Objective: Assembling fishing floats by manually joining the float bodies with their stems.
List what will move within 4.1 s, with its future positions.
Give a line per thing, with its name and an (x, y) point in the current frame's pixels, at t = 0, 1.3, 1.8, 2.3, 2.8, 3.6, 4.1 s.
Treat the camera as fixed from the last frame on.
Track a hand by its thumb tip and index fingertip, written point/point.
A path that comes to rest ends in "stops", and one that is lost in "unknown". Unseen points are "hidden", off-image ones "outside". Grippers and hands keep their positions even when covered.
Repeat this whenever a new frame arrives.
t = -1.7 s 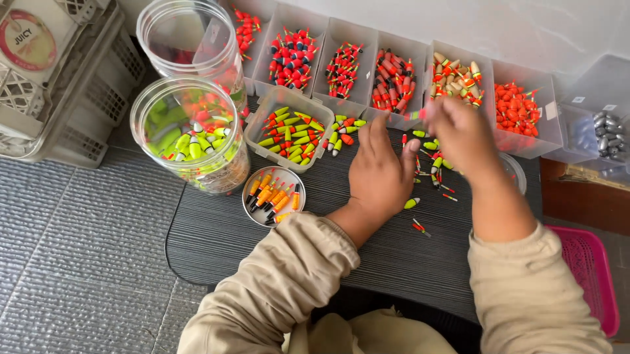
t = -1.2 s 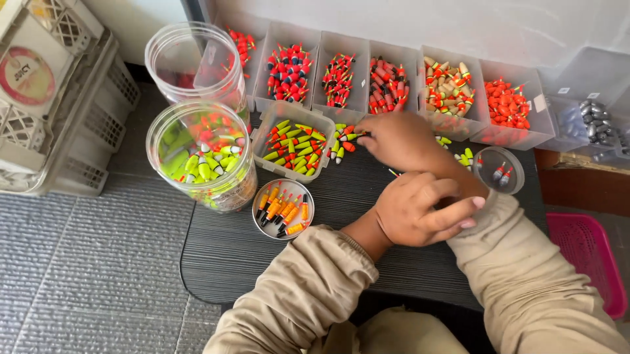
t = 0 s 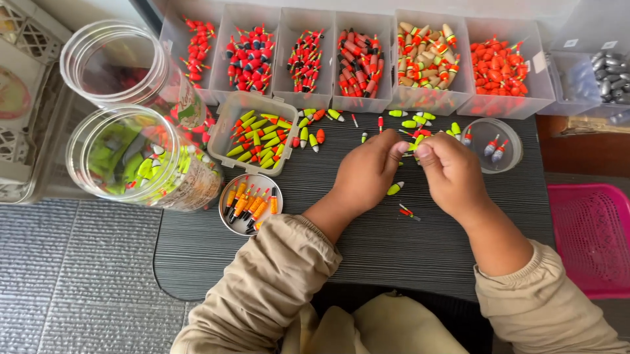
lime and white float: (416, 144) (387, 121) hidden hidden hidden hidden hidden
orange float: (319, 115) (319, 115) (319, 115) (358, 121) (401, 128) (385, 129) (386, 127)
left hand: (400, 145)/(397, 151) (406, 150)/(394, 136) (402, 151)/(401, 153) (388, 132)/(399, 138) (390, 126)/(399, 145) (376, 119)/(389, 136) (380, 124)/(390, 125)
right hand: (422, 145)/(417, 155) (399, 127)/(402, 125) (301, 98)/(304, 100) (336, 115)/(341, 114) (405, 124)/(404, 125) (403, 133)/(402, 132) (408, 130)/(403, 130)

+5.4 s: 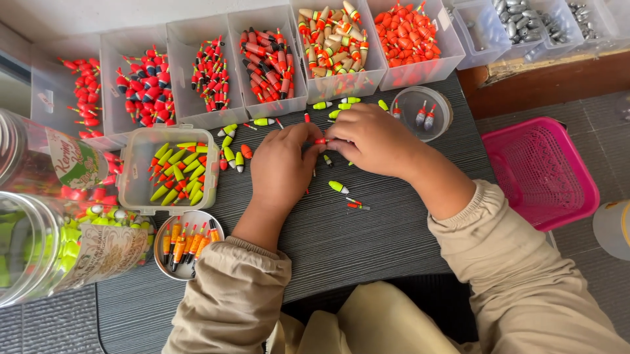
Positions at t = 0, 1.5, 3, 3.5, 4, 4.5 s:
lime and white float: hidden hidden (329, 107) (303, 112) (295, 112) (298, 115)
left hand: (317, 149)/(316, 138) (316, 135)/(316, 124) (298, 121)/(297, 117) (296, 114)/(300, 114) (299, 117)/(295, 102) (299, 117)/(294, 108)
right hand: (332, 145)/(335, 142) (333, 131)/(326, 130) (330, 115)/(325, 97) (362, 122)/(357, 115) (357, 148)/(358, 145) (355, 146)/(356, 145)

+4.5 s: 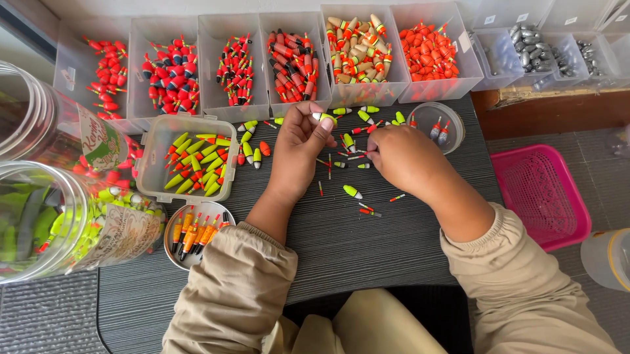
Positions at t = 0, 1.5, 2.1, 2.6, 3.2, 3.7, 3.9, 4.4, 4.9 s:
lime and white float: (351, 192) (351, 192) (351, 192) (351, 192) (351, 192) (351, 192) (357, 178) (371, 141) (372, 146)
lime and white float: (326, 119) (341, 131) (345, 123) (357, 124) (62, 203) hidden hidden hidden hidden
left hand: (327, 120)/(322, 112) (340, 129)/(335, 119) (345, 128)/(338, 115) (350, 132)/(347, 123) (90, 210)/(51, 210) (160, 204)/(128, 189) (353, 216)/(373, 196) (363, 137)/(359, 128) (359, 139)/(362, 139)
right hand: (375, 155)/(375, 154) (362, 140)/(356, 134) (361, 120)/(358, 123) (370, 116)/(366, 126) (398, 163)/(403, 157) (408, 209)/(403, 202) (402, 198)/(402, 194) (393, 151)/(397, 146) (389, 146)/(394, 145)

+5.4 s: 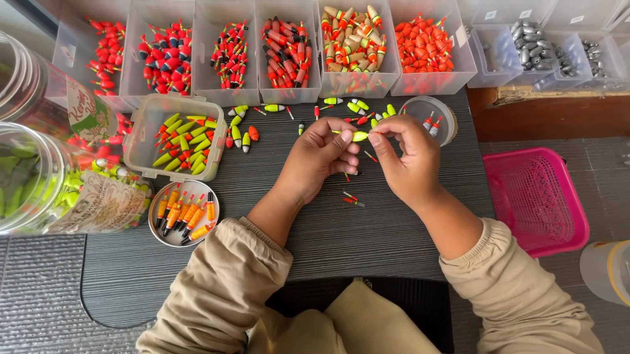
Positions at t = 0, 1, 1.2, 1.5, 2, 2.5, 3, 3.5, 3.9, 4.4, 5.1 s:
lime and white float: (359, 136) (359, 135) (356, 136) (351, 138) outside hidden hidden hidden hidden hidden hidden
thin red-tipped float stem: hidden hidden hidden (361, 134) outside hidden hidden hidden hidden hidden hidden
lime and white float: (337, 133) (337, 133) (337, 133) (337, 133) (337, 133) (344, 128) (352, 122) (362, 127) (363, 130) (364, 134) (358, 137)
left hand: (347, 131)/(353, 129) (353, 139)/(355, 131) (348, 142)/(354, 143) (341, 142)/(350, 126) outside (323, 149)/(344, 134) (353, 133)/(351, 119) (354, 130)/(361, 121) (359, 133)/(364, 124) (360, 136)/(360, 132) (357, 142)/(362, 123)
right hand: (372, 134)/(377, 129) (366, 131)/(364, 150) (362, 134)/(364, 149) (375, 133)/(362, 143) (357, 147)/(354, 142) (360, 140)/(357, 129) (379, 125)/(369, 114) (384, 127)/(378, 124) (380, 127)/(377, 125) (367, 134)/(367, 131) (369, 135)/(371, 131)

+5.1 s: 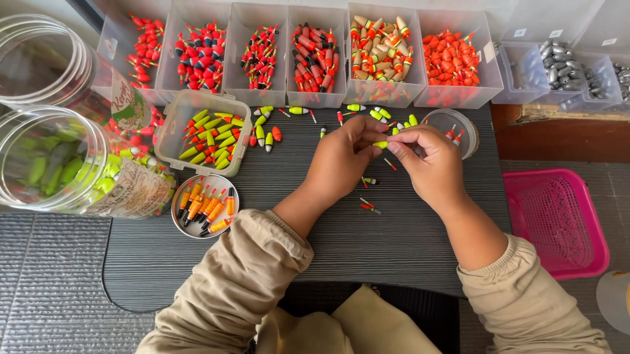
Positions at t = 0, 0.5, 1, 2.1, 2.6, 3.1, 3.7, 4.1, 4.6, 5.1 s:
lime and white float: (380, 145) (359, 150) outside hidden hidden hidden hidden hidden hidden hidden
small red-orange float: (253, 140) (253, 140) hidden (348, 147) (350, 146) hidden hidden hidden hidden hidden
orange oval float body: (277, 134) (277, 134) (277, 134) (277, 134) (277, 134) (277, 134) (277, 134) (292, 135) (312, 136) (335, 138)
left hand: (378, 149)/(384, 131) (356, 161)/(371, 139) outside (333, 151)/(337, 159) (333, 148)/(341, 162) (331, 154)/(333, 158) (290, 132)/(282, 113) (290, 136)/(282, 109) (293, 141)/(289, 122) (339, 146)/(336, 132)
right hand: (391, 143)/(393, 140) (367, 148)/(378, 139) (237, 153)/(242, 138) (344, 154)/(342, 147) (341, 153)/(342, 142) (322, 79)/(328, 77) (265, 88)/(280, 90) (315, 120)/(323, 119) (345, 138)/(337, 122) (355, 130)/(353, 123)

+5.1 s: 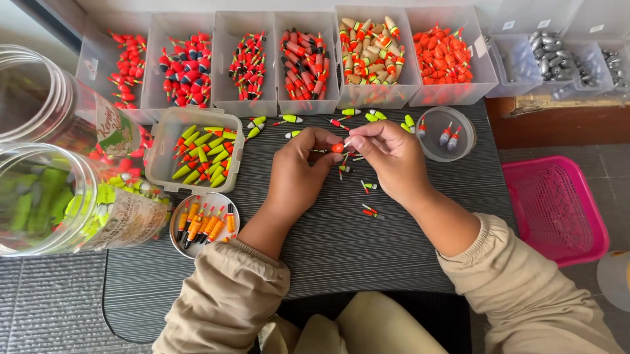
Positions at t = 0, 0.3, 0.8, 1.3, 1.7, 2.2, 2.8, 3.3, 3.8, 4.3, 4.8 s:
small red float piece with stem: (337, 123) (337, 123) (337, 123) (337, 123) (337, 123) (337, 123) (337, 123) (326, 146) (327, 145) (314, 112) hidden
left hand: (341, 156)/(338, 142) (341, 157)/(337, 144) (347, 156)/(334, 137) (333, 148)/(335, 142) (337, 150)/(337, 143) (335, 144)/(333, 136) (308, 138)/(313, 128) (320, 139)/(316, 151) (320, 140)/(320, 148) (305, 133)/(297, 114) (297, 133)/(287, 115)
right hand: (357, 139)/(355, 132) (352, 139)/(351, 134) (354, 139)/(352, 135) (349, 143)/(349, 139) (350, 152)/(345, 151) (356, 143)/(354, 142) (343, 134)/(349, 121) (331, 144)/(330, 141) (334, 144)/(333, 146) (324, 115)/(327, 120) (349, 116)/(353, 117)

